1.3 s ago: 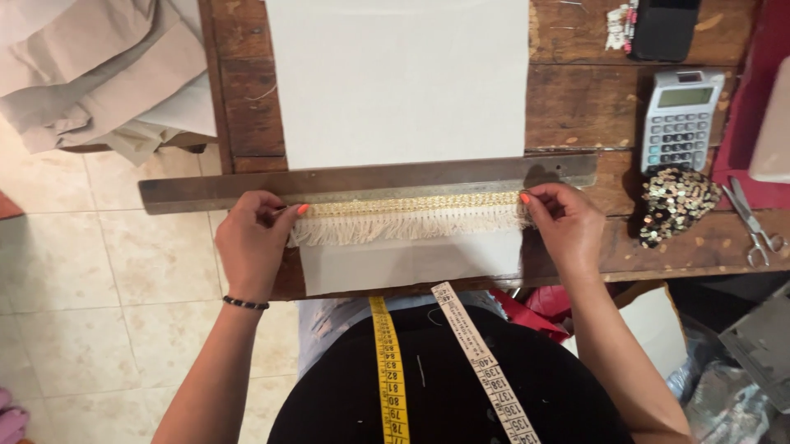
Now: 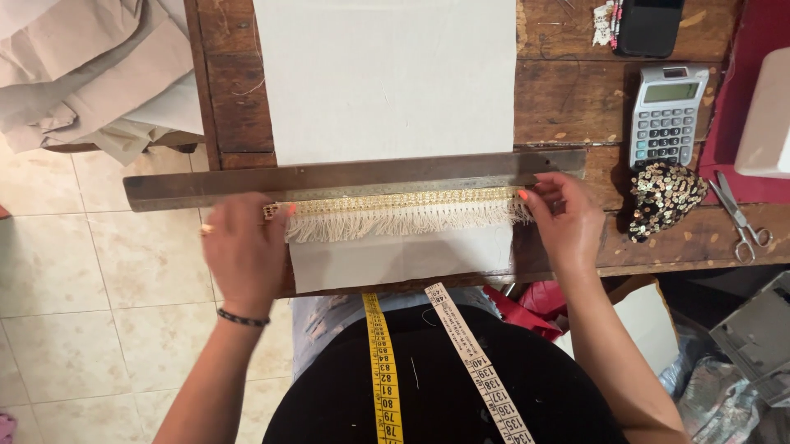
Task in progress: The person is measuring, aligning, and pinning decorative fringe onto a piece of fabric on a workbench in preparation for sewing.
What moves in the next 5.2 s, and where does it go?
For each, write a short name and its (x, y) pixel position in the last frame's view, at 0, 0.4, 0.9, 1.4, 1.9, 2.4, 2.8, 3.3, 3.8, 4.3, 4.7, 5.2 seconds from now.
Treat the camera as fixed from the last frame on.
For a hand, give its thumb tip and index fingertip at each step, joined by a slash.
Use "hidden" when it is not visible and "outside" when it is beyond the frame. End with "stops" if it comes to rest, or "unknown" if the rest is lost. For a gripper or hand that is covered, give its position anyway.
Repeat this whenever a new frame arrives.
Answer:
gold trim with cream fringe: (400, 213) (387, 211) (386, 212) (395, 214) (406, 219) (433, 216) (419, 214) (421, 218) (394, 210) (389, 209) stops
small metal sewing pin: hidden hidden hidden hidden hidden hidden hidden (587, 196) (518, 193) (512, 191) (509, 189) hidden
left hand: (289, 215)/(272, 208) (441, 251)/(445, 211) (443, 251)/(440, 204) (445, 252)/(443, 208) (508, 265)/(511, 225) (573, 208)/(580, 188) (546, 188)/(557, 155) (508, 249)/(509, 220) (525, 254)/(509, 202) stops
right hand: (526, 192)/(536, 180) (453, 240)/(454, 205) (470, 238)/(474, 200) (520, 230)/(533, 200) (729, 228)/(737, 218) (606, 156)/(604, 154) (589, 157)/(591, 154) (600, 201)/(593, 191) (530, 194)/(524, 189) (526, 193)/(525, 191) (525, 192)/(527, 194) (514, 193)/(517, 192)

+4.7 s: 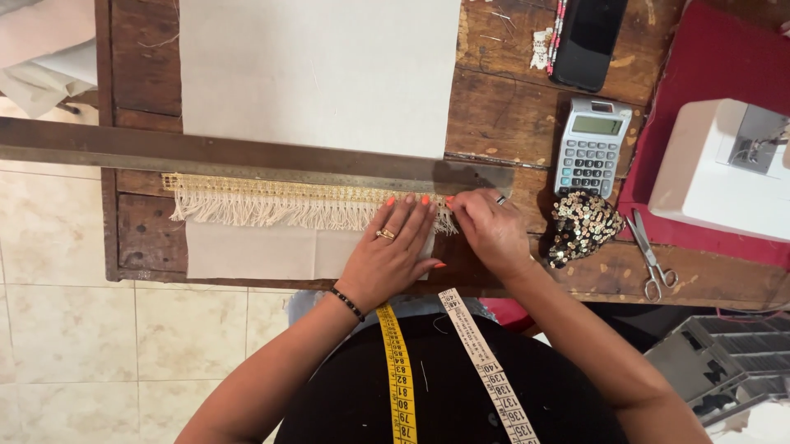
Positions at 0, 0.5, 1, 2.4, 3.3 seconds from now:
right hand: (456, 206)/(458, 208) (444, 204)/(447, 204) (446, 199)/(451, 198) (441, 203)/(441, 199) (462, 222)/(437, 202)

